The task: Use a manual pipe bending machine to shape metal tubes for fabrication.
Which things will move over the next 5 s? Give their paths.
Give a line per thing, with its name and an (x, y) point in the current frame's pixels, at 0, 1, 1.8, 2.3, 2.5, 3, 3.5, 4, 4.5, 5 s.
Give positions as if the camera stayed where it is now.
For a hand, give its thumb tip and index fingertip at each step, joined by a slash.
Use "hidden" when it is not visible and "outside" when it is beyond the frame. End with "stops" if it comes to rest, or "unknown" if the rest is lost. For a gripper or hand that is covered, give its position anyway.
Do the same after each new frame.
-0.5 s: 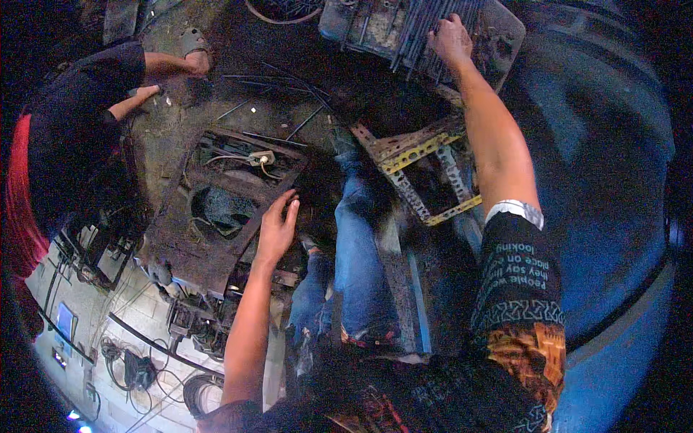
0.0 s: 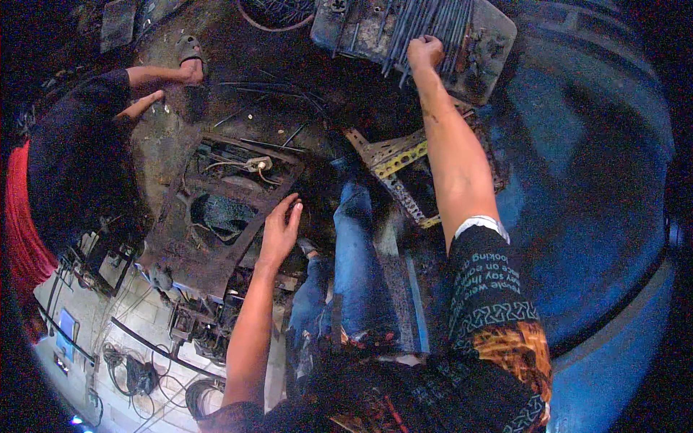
thin straight metal rod: hidden hidden (430, 26) (392, 93) (349, 160) (261, 283) (194, 281) (184, 268) (180, 254) (177, 243)
long silver tubular bender lever: (158, 349) (158, 349) (158, 349) (158, 349) (158, 349) (158, 349) (177, 348) (171, 345) stops
left hand: (300, 205)/(296, 196) (294, 204)/(291, 195) (284, 208)/(280, 200) (256, 254)/(251, 238) (239, 299)/(232, 281) (242, 384)/(231, 380) (184, 346)/(174, 341) (179, 343)/(174, 338) (175, 343)/(167, 336) (172, 343)/(165, 335)
right hand: (413, 36)/(422, 37) (413, 43)/(418, 43) (427, 41)/(422, 37) (399, 128)/(387, 115) (365, 204)/(346, 191) (295, 295)/(296, 281) (211, 286)/(204, 274) (186, 268)/(182, 257) (179, 254)/(175, 243) (182, 245)/(176, 243)

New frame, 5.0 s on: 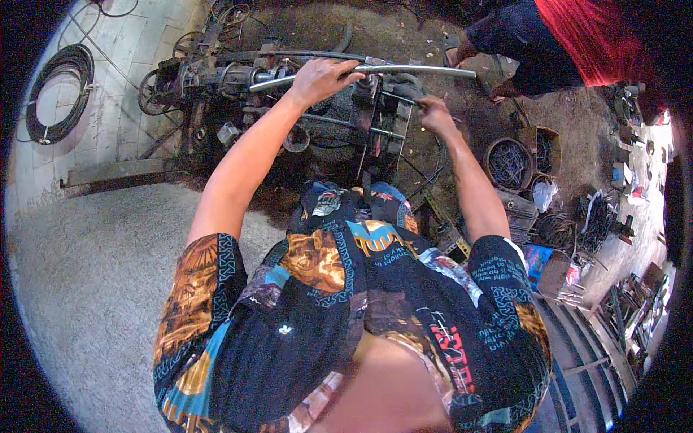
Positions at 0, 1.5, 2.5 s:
long silver tubular bender lever: (363, 69) (361, 65) (383, 73)
left hand: (362, 78)/(356, 63) (243, 111)/(226, 95) (237, 148)/(223, 139)
right hand: (419, 109)/(417, 101) (418, 108)/(433, 82) (385, 94)/(398, 66)

